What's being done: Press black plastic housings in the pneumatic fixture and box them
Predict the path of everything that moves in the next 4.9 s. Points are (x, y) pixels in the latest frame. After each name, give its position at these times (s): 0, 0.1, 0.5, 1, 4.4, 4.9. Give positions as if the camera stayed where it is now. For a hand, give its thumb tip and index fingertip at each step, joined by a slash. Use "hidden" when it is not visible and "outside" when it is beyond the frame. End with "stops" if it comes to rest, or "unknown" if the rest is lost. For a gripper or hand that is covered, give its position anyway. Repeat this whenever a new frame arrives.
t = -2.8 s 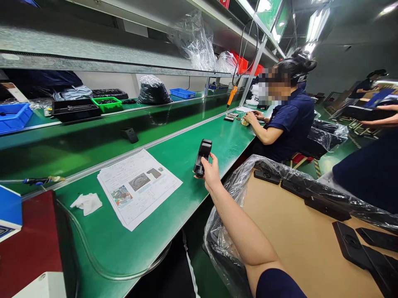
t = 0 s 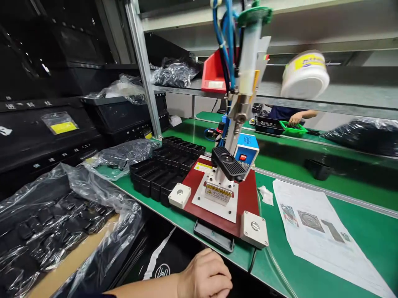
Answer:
left hand: (229, 286)/(233, 289) (219, 279)/(225, 282) (161, 219)/(164, 217) (140, 196)/(134, 194) unknown

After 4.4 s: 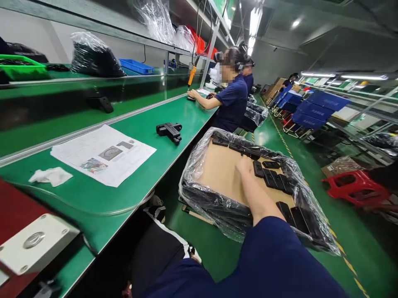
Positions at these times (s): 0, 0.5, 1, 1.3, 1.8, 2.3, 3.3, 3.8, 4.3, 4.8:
black plastic housing shell: hidden (249, 166) (166, 195) outside hidden hidden hidden hidden hidden hidden
right hand: (237, 159)/(241, 157) (247, 168)/(252, 169) (173, 203)/(180, 190) outside unknown

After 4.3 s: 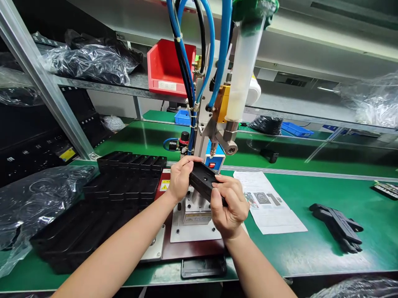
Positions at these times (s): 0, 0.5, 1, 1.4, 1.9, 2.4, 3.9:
black plastic housing shell: (205, 180) (208, 181) (206, 182) (207, 179) (163, 256) (127, 234) (154, 269)
flat black ribbed plastic plate: hidden hidden hidden hidden hidden (137, 273) outside
left hand: (193, 162)/(202, 163) (193, 160)/(200, 157) (190, 159)/(200, 160) (184, 161)/(194, 159) (120, 231)/(152, 213) (122, 245)/(146, 233) outside/(147, 283)
right hand: (216, 189)/(211, 196) (219, 194)/(217, 184) (220, 194)/(216, 187) (238, 199)/(221, 194) (199, 255)/(169, 250) (205, 272)/(196, 269) outside/(180, 292)

